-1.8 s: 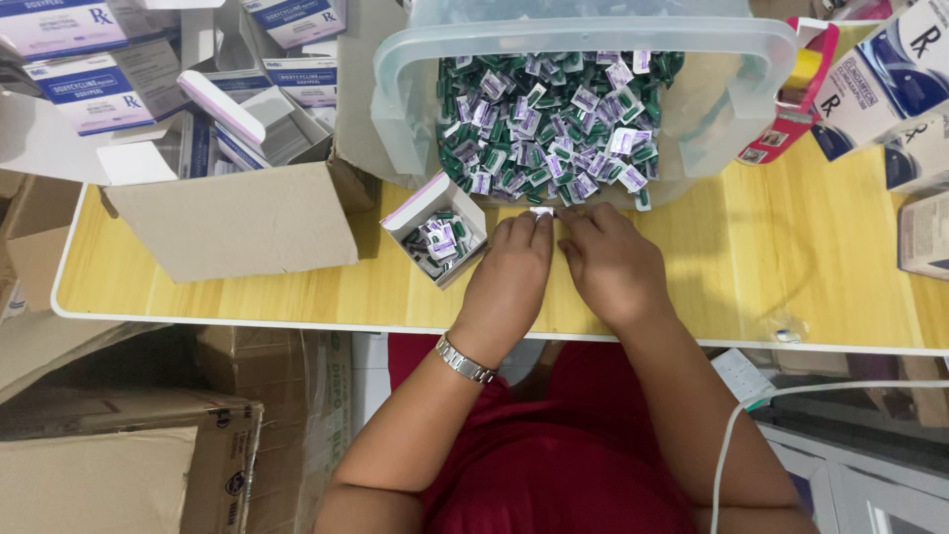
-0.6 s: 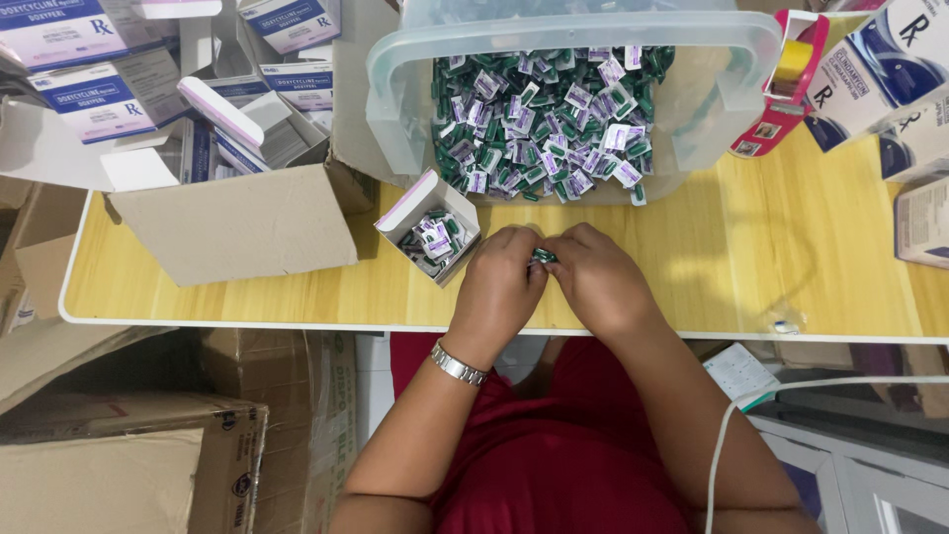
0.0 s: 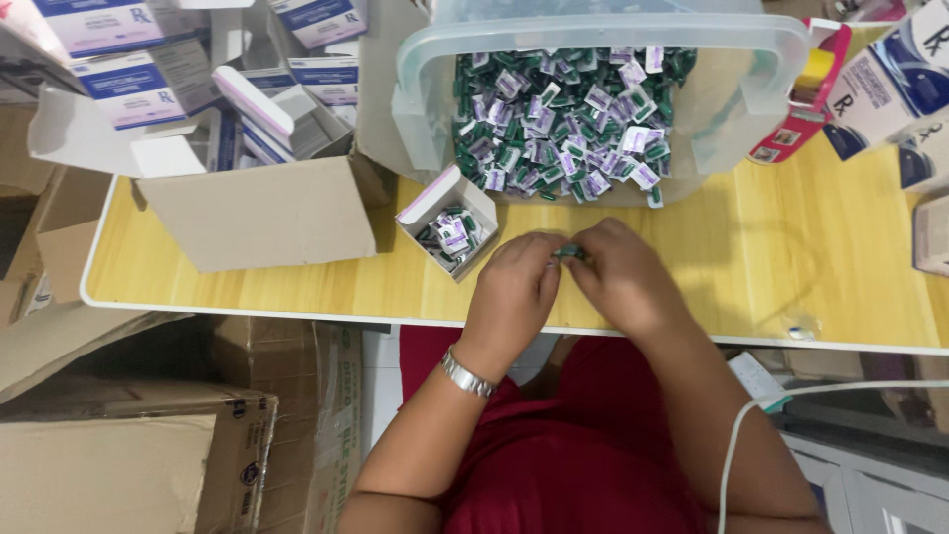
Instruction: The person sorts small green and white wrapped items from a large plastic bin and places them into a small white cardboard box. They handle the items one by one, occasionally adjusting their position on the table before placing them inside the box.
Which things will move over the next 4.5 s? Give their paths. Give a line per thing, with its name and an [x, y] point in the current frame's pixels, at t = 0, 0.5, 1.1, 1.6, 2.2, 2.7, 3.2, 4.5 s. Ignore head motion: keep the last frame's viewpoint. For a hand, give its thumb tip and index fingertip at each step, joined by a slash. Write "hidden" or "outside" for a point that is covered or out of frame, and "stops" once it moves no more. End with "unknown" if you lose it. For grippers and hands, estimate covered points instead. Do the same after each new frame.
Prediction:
small white cardboard box: [451, 227] [431, 209] [438, 236] [445, 241] [454, 248] [461, 247] [455, 236] [455, 236]
bunch of green and white wrapped capsules: [568, 254] [442, 227] [453, 243] hidden hidden hidden hidden hidden
left hand: [553, 263]/[562, 241] [443, 227]/[436, 183] [432, 249]/[436, 221] [453, 273]/[406, 226] [491, 289]/[405, 222] [490, 294]/[413, 222] [518, 298]/[448, 233] [581, 208]/[578, 156]
right hand: [567, 262]/[569, 246] [458, 220]/[456, 210] [464, 253]/[466, 200] [467, 250]/[478, 223] [473, 267]/[479, 192] [529, 177]/[526, 116] [576, 116]/[574, 94] [609, 107]/[602, 89]

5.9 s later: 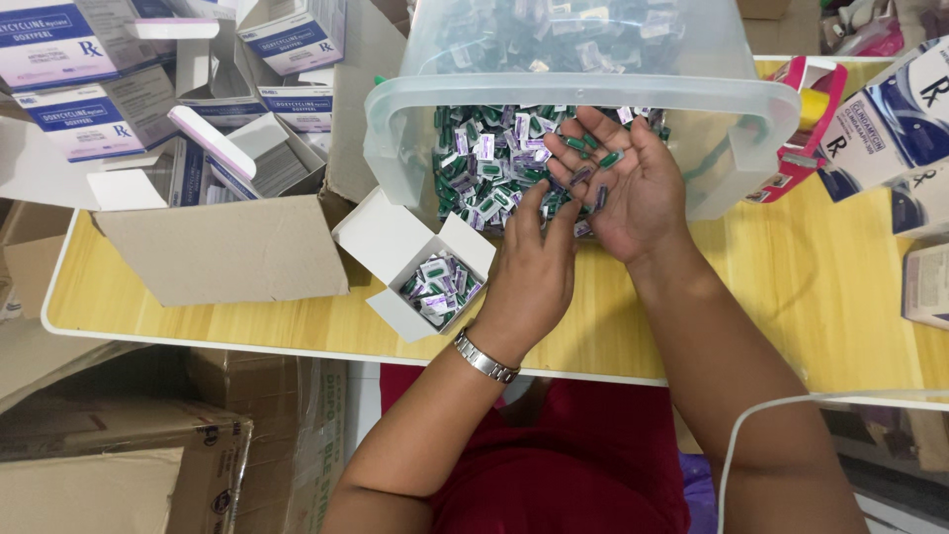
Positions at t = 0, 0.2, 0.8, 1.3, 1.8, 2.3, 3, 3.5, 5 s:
small white cardboard box: [430, 279] [430, 279] [430, 279] [430, 279] [394, 291] [405, 283] stops
bunch of green and white wrapped capsules: [589, 168] [579, 178] [569, 174] [573, 166] [433, 265] hidden hidden hidden hidden
bunch of green and white wrapped capsules: hidden hidden hidden hidden hidden hidden [609, 145] [585, 212] [578, 257]
left hand: [569, 240]/[572, 199] [574, 235]/[566, 202] [575, 239]/[570, 204] [590, 297]/[590, 277] [454, 332]/[392, 337] [460, 332]/[409, 327] [485, 357]/[439, 359] [555, 331]/[552, 305] [560, 316]/[551, 267]
right hand: [643, 118]/[583, 117] [627, 126]/[564, 131] [638, 124]/[560, 133] [636, 124]/[567, 125] [439, 236]/[422, 235] [452, 247]/[443, 242] [587, 155]/[595, 128] [604, 190]/[583, 183] [609, 229]/[573, 214]

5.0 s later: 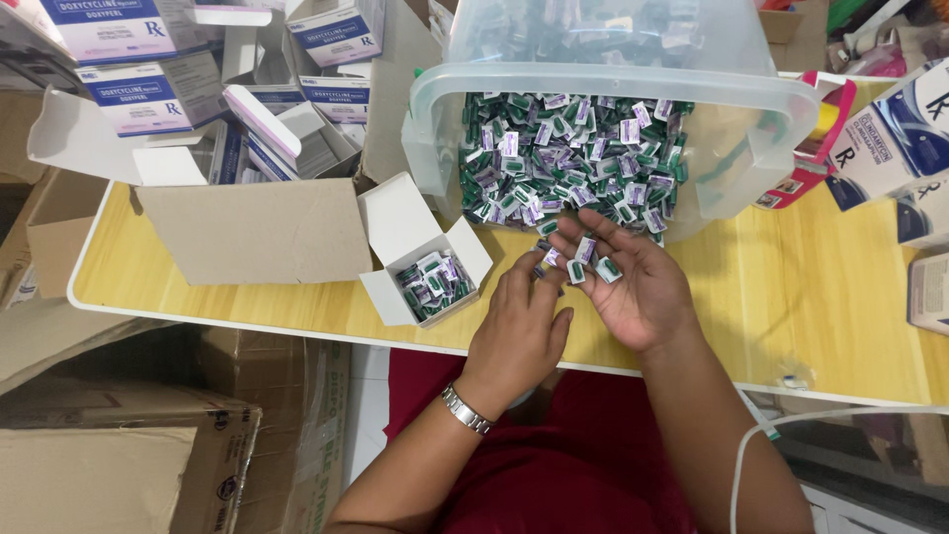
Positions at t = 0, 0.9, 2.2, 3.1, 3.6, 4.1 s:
bunch of green and white wrapped capsules: [587, 260] [489, 250] hidden hidden hidden hidden
bunch of green and white wrapped capsules: hidden hidden [572, 272] [588, 280] [623, 268] [612, 264]
left hand: [568, 315]/[562, 267] [478, 363]/[438, 378] [549, 289]/[558, 260] [565, 287]/[563, 265] [567, 285]/[564, 260] [570, 282]/[564, 256]
right hand: [619, 232]/[584, 218] [535, 199]/[475, 194] [573, 283]/[573, 260] [592, 290]/[594, 278] [612, 275]/[611, 261] [602, 268]/[598, 254]

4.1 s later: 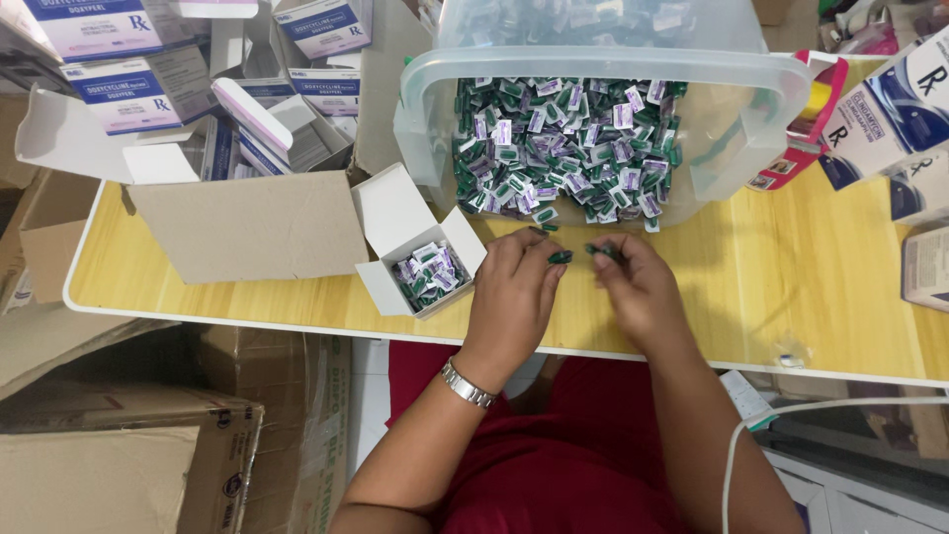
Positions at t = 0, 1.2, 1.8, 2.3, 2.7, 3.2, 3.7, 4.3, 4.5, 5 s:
bunch of green and white wrapped capsules: [605, 252] [444, 243] hidden hidden hidden hidden hidden hidden hidden hidden
bunch of green and white wrapped capsules: hidden hidden hidden [598, 229] [594, 264] [595, 263] [606, 251] [607, 259] [610, 256] [595, 257]
left hand: [562, 270]/[556, 244] [507, 359]/[504, 362] [542, 350]/[546, 348] [558, 304]/[557, 274] [586, 279]/[590, 247] [582, 274]/[592, 245] [586, 271]/[587, 241] [584, 273]/[588, 232] [589, 310]/[582, 295] [544, 311]/[538, 303]
right hand: [595, 256]/[591, 242] [443, 244]/[421, 229] [587, 206]/[576, 167] [612, 231]/[613, 214] [604, 260]/[602, 245] [601, 268]/[596, 246] [638, 248]/[624, 238] [656, 240]/[619, 232] [662, 236]/[625, 228] [649, 232]/[601, 224]

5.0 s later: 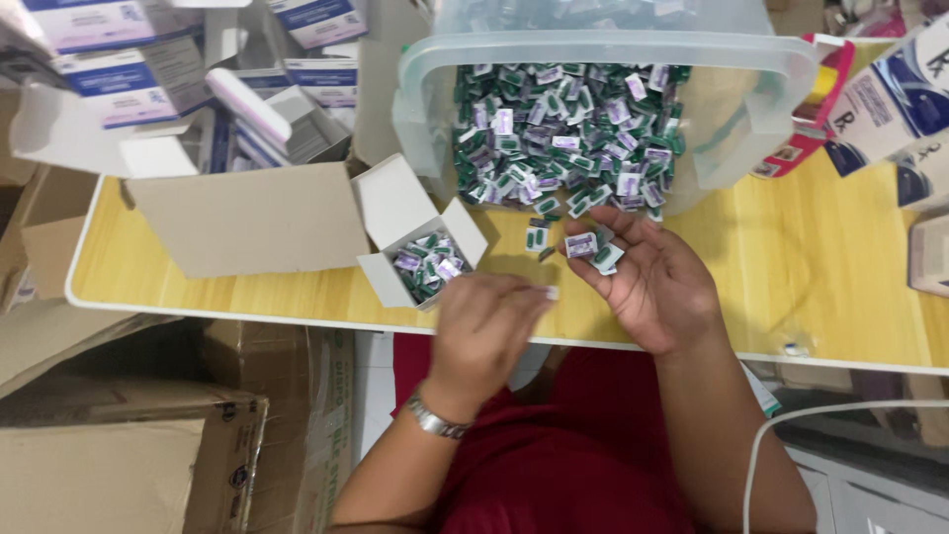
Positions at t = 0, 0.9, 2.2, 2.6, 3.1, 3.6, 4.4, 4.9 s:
bunch of green and white wrapped capsules: [538, 237] hidden [555, 263] [561, 271] [560, 270] [507, 258] hidden hidden
left hand: [543, 303]/[537, 294] [534, 284]/[542, 267] [548, 274]/[542, 234] [550, 282]/[552, 249] [549, 277]/[554, 235] [496, 278]/[503, 248] [500, 285]/[496, 291] [572, 293]/[574, 273]
right hand: [648, 221]/[601, 214] [549, 268]/[535, 237] [559, 277]/[549, 247] [566, 284]/[556, 256] [567, 283]/[569, 263] [514, 265]/[515, 244] [607, 205]/[606, 164] [607, 244]/[598, 218]

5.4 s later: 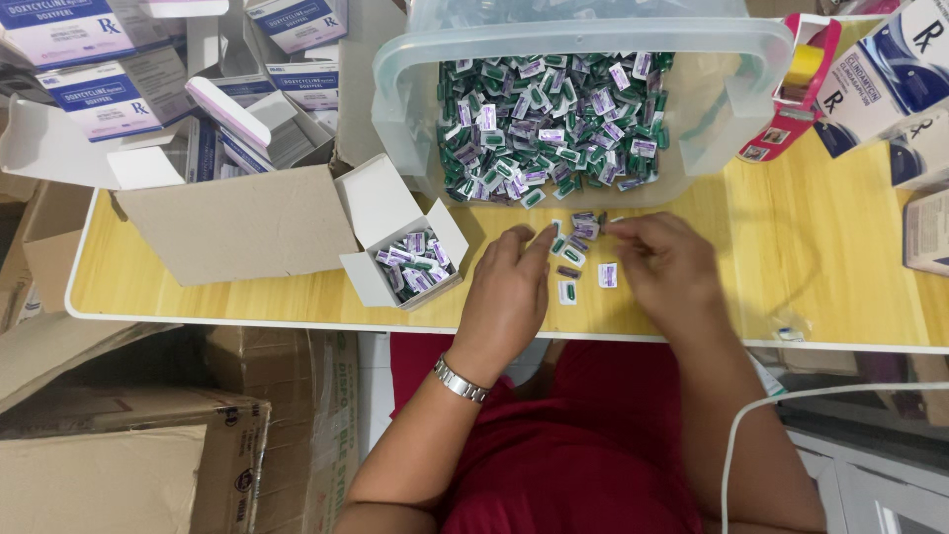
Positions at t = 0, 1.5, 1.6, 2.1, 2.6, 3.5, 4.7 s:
bunch of green and white wrapped capsules: [577, 258] [579, 266] [582, 263] [562, 268] [545, 291] [554, 282] [555, 284]
left hand: [541, 272]/[553, 225] [572, 276]/[570, 249] [570, 274]/[566, 253] [562, 274]/[559, 261] [537, 299]/[537, 282] [559, 303]/[551, 281] [555, 298]/[556, 260]
right hand: [613, 254]/[605, 223] [583, 269]/[583, 256] [582, 271]/[583, 254] [591, 273]/[594, 254] [566, 299]/[567, 261] [576, 274]/[567, 244] [565, 285]/[557, 276]

